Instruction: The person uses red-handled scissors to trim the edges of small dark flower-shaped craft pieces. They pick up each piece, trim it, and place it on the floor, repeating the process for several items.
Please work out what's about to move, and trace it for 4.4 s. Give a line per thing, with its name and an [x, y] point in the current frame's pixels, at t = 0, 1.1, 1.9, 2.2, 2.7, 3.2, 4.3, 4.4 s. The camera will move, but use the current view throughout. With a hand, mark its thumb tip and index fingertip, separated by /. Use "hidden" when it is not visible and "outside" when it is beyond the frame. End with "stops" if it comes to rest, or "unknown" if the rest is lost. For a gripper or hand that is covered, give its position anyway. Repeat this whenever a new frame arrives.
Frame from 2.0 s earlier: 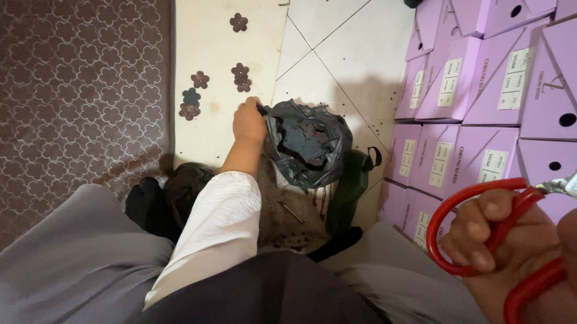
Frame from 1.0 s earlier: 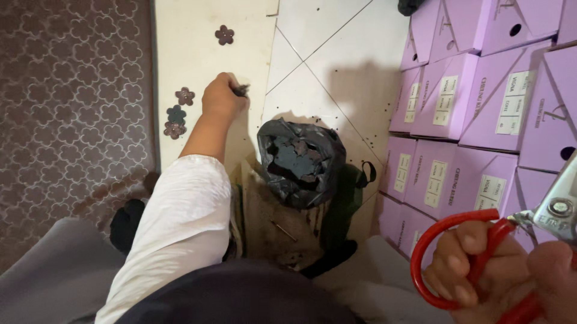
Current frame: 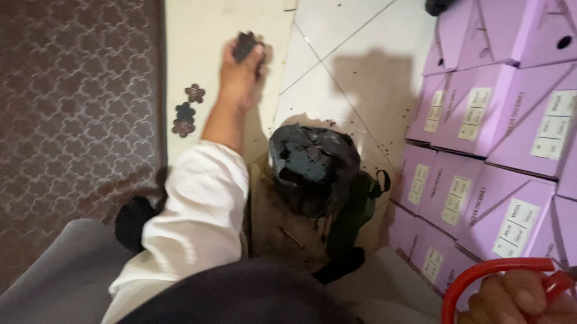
red-handled scissors: [541, 281] [529, 249] [522, 247] [521, 249] [521, 236] [442, 130] [537, 125] [535, 123]
bunch of dark flower-shaped pieces: [245, 46] [199, 82] [210, 114] [210, 115] [204, 105] [298, 86] [338, 98] [341, 109]
left hand: [265, 37]/[247, 24] [215, 71]/[194, 63] [233, 101]/[200, 87] [234, 104]/[212, 100] [192, 65]/[194, 83] [254, 21]/[292, 45] [322, 26]/[326, 71] [332, 39]/[333, 80]
right hand: [541, 315]/[526, 298] outside/[483, 266] [552, 261]/[481, 260] [557, 261]/[479, 265] [521, 254]/[456, 251] [376, 171]/[387, 160] [438, 131]/[461, 135] [438, 131]/[460, 133]

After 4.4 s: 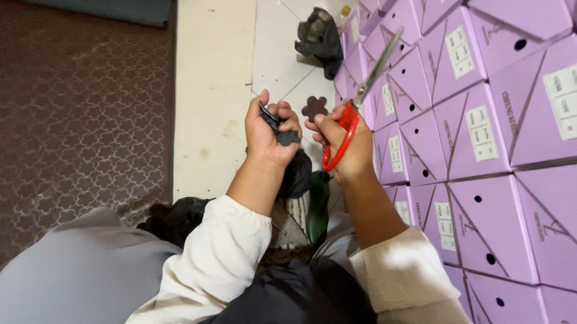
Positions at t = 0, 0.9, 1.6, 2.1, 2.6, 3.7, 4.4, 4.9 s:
red-handled scissors: [355, 103] [356, 102] [300, 141] [352, 110] [358, 110] [385, 107] [347, 127] [337, 128]
bunch of dark flower-shaped pieces: [278, 126] [289, 137] [272, 118] [270, 122] [275, 126] [304, 150] [269, 124] [278, 121]
dark flower-shaped piece: [315, 108] [308, 107] [280, 95] [274, 93] [281, 107] hidden hidden hidden
dark flower-shaped piece: hidden hidden hidden [308, 128] [313, 124] [331, 118] [286, 79] [289, 77]
left hand: [264, 92]/[269, 111] [299, 107]/[299, 112] [267, 97]/[274, 113] [266, 92]/[272, 101] [274, 99]/[278, 93] [321, 115]/[326, 117] [275, 86]/[277, 87] [280, 87]/[280, 85]
right hand: [321, 118]/[332, 117] [320, 119]/[333, 115] [296, 155]/[307, 140] [319, 132]/[332, 129] [322, 132]/[339, 126] [342, 122]/[359, 120] [330, 144]/[355, 131] [329, 144]/[355, 130]

